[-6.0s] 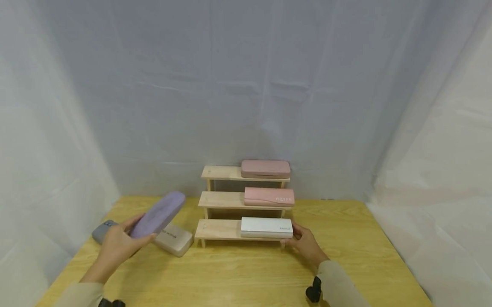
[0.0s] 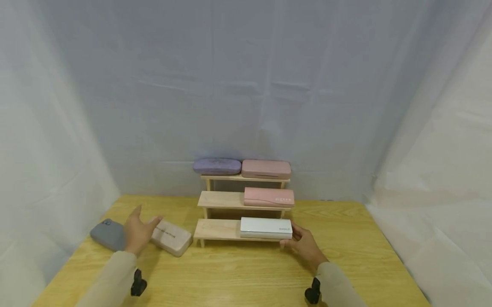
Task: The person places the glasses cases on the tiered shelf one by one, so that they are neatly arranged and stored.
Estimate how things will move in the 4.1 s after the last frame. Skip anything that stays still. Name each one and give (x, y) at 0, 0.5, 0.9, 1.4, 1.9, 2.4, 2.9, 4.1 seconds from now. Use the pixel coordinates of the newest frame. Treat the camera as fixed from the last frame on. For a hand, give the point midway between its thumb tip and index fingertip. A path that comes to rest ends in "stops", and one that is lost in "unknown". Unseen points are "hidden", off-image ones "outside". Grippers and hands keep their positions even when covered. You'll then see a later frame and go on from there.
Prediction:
gray glasses case: (114, 235) (114, 235) (116, 235) (120, 230) (119, 231) (117, 232) (118, 231) (165, 207)

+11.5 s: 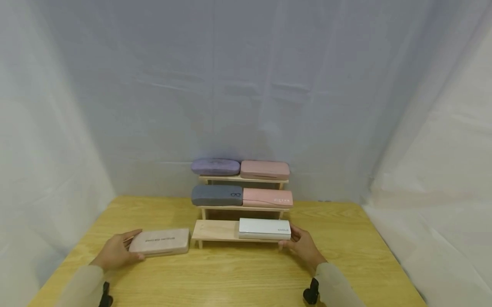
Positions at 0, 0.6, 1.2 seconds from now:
beige glasses case with lettering: (159, 242) (156, 237) (174, 230)
left hand: (141, 241) (137, 235) (153, 226)

